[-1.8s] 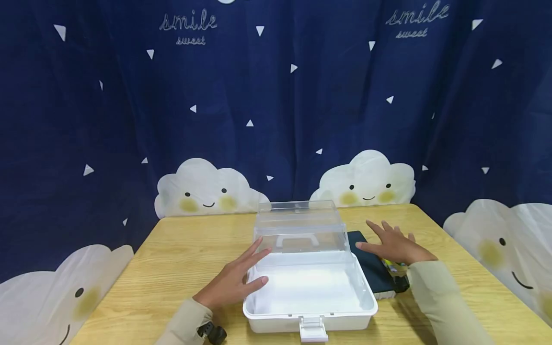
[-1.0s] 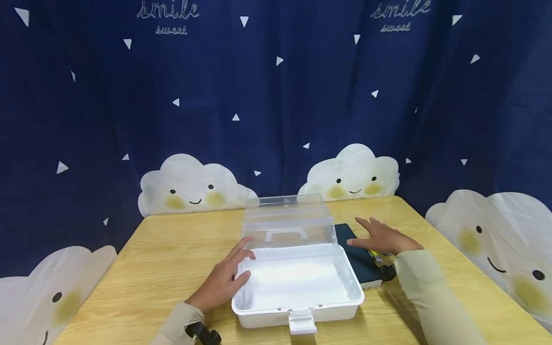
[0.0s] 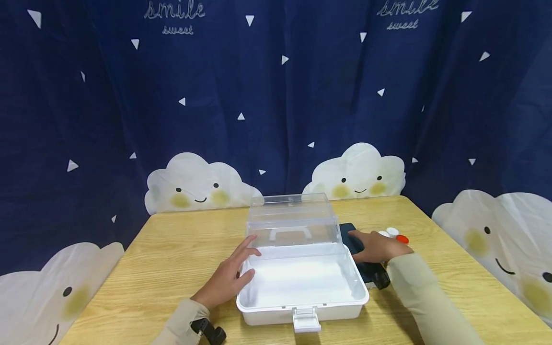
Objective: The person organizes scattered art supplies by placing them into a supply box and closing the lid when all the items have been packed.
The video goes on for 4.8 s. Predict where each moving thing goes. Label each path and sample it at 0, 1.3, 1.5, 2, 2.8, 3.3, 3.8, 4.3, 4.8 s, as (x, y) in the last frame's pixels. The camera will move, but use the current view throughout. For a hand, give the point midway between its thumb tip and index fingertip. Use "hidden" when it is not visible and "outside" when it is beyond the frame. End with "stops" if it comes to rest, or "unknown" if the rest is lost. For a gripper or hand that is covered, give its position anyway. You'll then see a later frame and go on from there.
dark teal lidded palette box: (357, 251) (356, 250) (356, 250) (356, 250) (357, 246) (359, 232) (358, 225) (358, 220) (358, 206)
right hand: (350, 246) (351, 252) (350, 254) (350, 256) (352, 247) (361, 232) (362, 224) (364, 220) (369, 210)

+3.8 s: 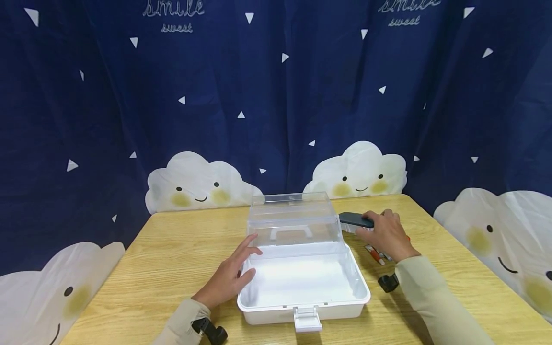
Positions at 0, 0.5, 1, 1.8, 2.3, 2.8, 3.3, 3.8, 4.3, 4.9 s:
dark teal lidded palette box: (359, 224) (359, 219) (359, 205) (358, 198) (353, 195) (345, 197) (334, 206) (327, 214) (323, 222) (318, 234)
right hand: (364, 222) (365, 219) (371, 209) (370, 204) (366, 202) (358, 203) (350, 211) (345, 219) (342, 225) (338, 236)

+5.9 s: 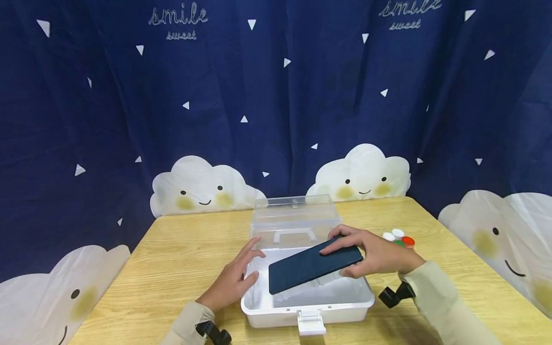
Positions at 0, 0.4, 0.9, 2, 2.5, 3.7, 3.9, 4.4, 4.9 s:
dark teal lidded palette box: (315, 266) (316, 276) (315, 278) (316, 277) (316, 277) (309, 281) (310, 281) (310, 291) (310, 291)
right hand: (335, 263) (333, 271) (331, 275) (339, 266) (342, 264) (340, 270) (340, 272) stops

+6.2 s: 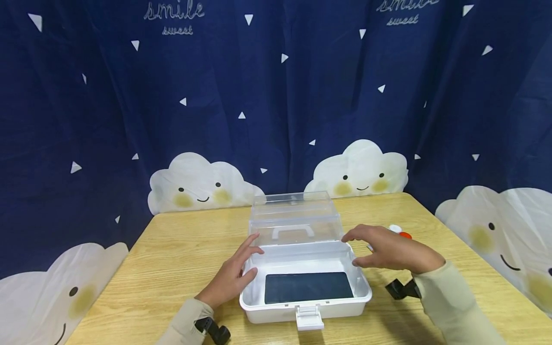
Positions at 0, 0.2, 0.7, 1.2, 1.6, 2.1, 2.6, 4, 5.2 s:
right hand: (350, 253) (353, 249) (361, 245) (370, 244) (376, 245) (379, 249) (378, 253) stops

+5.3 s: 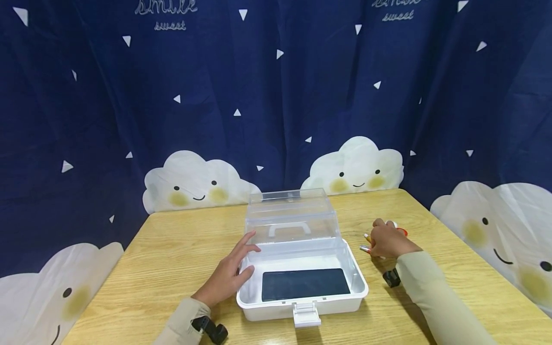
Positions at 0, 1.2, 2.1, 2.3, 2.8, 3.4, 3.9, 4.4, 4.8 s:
orange paint tube: (369, 251) (365, 235) (358, 221) (358, 222) (351, 219) (341, 221) (331, 223) (323, 229) (322, 234)
right hand: (375, 253) (369, 239) (363, 226) (363, 225) (357, 224) (347, 226) (337, 228) (328, 235) (325, 238)

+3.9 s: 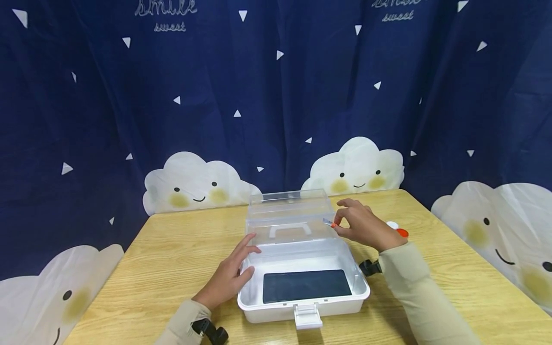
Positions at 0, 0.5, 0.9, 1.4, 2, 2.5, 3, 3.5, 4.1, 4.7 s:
orange paint tube: (332, 224) (324, 230) (323, 235) (323, 237) (322, 238) (321, 243) stops
right hand: (338, 229) (329, 236) (326, 239) (325, 240) (326, 241) (326, 241) (327, 241) (328, 238) (335, 233) (346, 230)

